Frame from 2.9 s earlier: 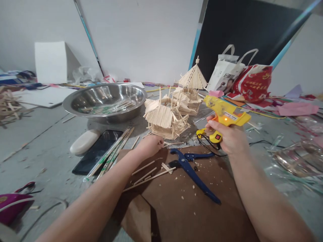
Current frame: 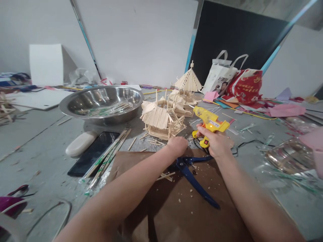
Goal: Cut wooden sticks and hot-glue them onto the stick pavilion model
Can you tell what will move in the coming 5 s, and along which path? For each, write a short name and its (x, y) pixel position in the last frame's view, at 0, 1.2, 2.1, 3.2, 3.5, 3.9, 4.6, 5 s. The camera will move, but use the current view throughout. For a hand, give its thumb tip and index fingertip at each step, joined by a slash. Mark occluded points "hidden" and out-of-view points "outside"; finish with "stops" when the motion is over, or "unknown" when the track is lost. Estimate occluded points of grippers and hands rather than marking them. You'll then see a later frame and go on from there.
yellow hot glue gun: (210, 122) (210, 125) (206, 125) (217, 120) (218, 120) (217, 120) (213, 121) (212, 120)
short wooden stick: hidden (188, 136) (180, 139) hidden hidden hidden hidden hidden
short wooden stick: hidden hidden hidden hidden (147, 150) (161, 136) (168, 126) (168, 126)
left hand: (183, 148)/(184, 147) (190, 139)/(194, 145) (178, 145)/(176, 150) (140, 141)/(143, 142) (142, 152)/(147, 153) (162, 142)/(162, 145) (171, 131)/(169, 135) (171, 131)/(168, 135)
right hand: (199, 127)/(201, 125) (194, 131)/(197, 126) (194, 131)/(197, 126) (205, 125)/(208, 122) (206, 124)/(210, 121) (205, 125)/(208, 122) (202, 126)/(204, 123) (201, 127)/(204, 123)

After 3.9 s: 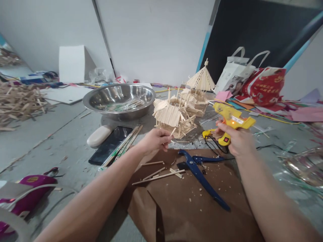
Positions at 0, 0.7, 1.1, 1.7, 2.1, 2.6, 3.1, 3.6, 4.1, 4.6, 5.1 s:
yellow hot glue gun: (232, 120) (228, 120) (226, 119) (223, 121) (223, 121) (222, 122) (202, 123) (194, 122) (193, 121) (197, 118) (200, 115)
short wooden stick: (173, 132) (179, 123) stops
left hand: (173, 138)/(173, 141) (182, 128)/(180, 132) stops
right hand: (219, 123)/(222, 121) (216, 125)/(218, 121) (214, 125)/(217, 122) (212, 126)/(215, 123) (212, 126)/(215, 123) (211, 127)/(213, 124) (198, 131)/(199, 130) (190, 130)/(190, 126) (189, 128)/(191, 126) unknown

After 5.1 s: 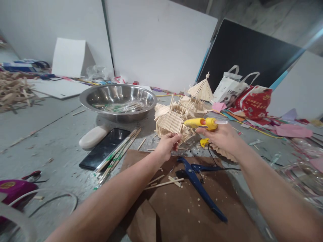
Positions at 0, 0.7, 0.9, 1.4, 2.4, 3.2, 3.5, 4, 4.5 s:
yellow hot glue gun: (203, 124) (205, 123) (204, 122) (202, 119) (201, 118) (198, 124) (199, 122) (203, 117) (202, 119)
right hand: (198, 130)/(200, 129) (198, 128)/(199, 125) (198, 127)/(199, 125) (195, 125)/(198, 125) (195, 125)/(199, 125) (192, 131)/(196, 132) (193, 129)/(196, 130) (196, 123)/(200, 126) (195, 124)/(199, 125)

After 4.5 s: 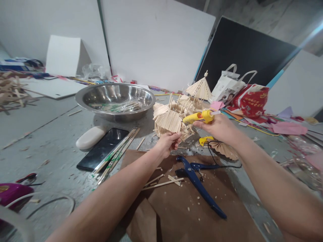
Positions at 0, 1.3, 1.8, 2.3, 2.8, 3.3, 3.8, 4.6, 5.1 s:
yellow hot glue gun: (201, 118) (199, 119) (197, 125) (200, 118) (203, 117) (208, 119) (224, 128) (231, 130) (230, 129)
left hand: (183, 133)/(179, 137) (182, 133)/(178, 137) (182, 133)/(179, 137) (182, 133)/(178, 137) (182, 133)/(178, 137) (183, 136)/(179, 138) (165, 151)/(164, 153) (150, 151)/(150, 152) (179, 145)/(182, 143)
right hand: (194, 123)/(198, 124) (193, 126)/(196, 125) (192, 132)/(193, 131) (193, 124)/(197, 124) (196, 125)/(198, 124) (202, 125)/(204, 127) (222, 127)/(219, 133) (232, 130)/(226, 135) (229, 130)/(223, 135)

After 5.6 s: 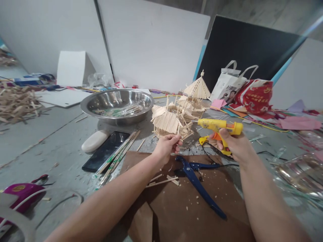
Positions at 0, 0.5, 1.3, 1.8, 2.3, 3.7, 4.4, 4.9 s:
yellow hot glue gun: (221, 128) (217, 129) (215, 129) (210, 128) (206, 126) (196, 118) (194, 120) (193, 124)
right hand: (219, 129)/(215, 136) (215, 131)/(212, 136) (213, 131)/(210, 134) (209, 132)/(205, 135) (203, 132)/(202, 136) (189, 124)/(196, 126) (188, 127)/(194, 127) (187, 130)/(192, 129)

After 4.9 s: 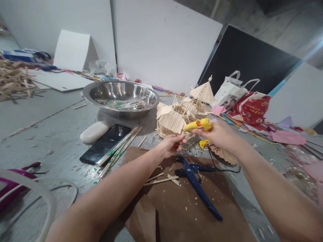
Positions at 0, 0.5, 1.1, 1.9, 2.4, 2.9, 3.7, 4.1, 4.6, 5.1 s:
yellow hot glue gun: (200, 126) (203, 122) (204, 121) (204, 120) (204, 121) (204, 121) (233, 129) (237, 131) (234, 132) (230, 132)
short wooden stick: hidden hidden hidden hidden hidden hidden hidden hidden (161, 143) (170, 142)
left hand: (185, 136)/(184, 138) (184, 135)/(183, 138) (183, 135)/(183, 138) (183, 134)/(183, 137) (183, 135)/(183, 137) (183, 138)/(183, 137) (154, 142)/(154, 146) (155, 141)/(156, 142) (158, 145)/(158, 145) (167, 145)/(166, 148)
right hand: (194, 131)/(197, 131) (197, 128)/(201, 129) (197, 126)/(201, 127) (197, 126)/(202, 129) (198, 126)/(203, 129) (198, 126)/(202, 128) (233, 129)/(226, 132) (238, 131)/(231, 134) (235, 132)/(229, 135) (231, 133)/(224, 137)

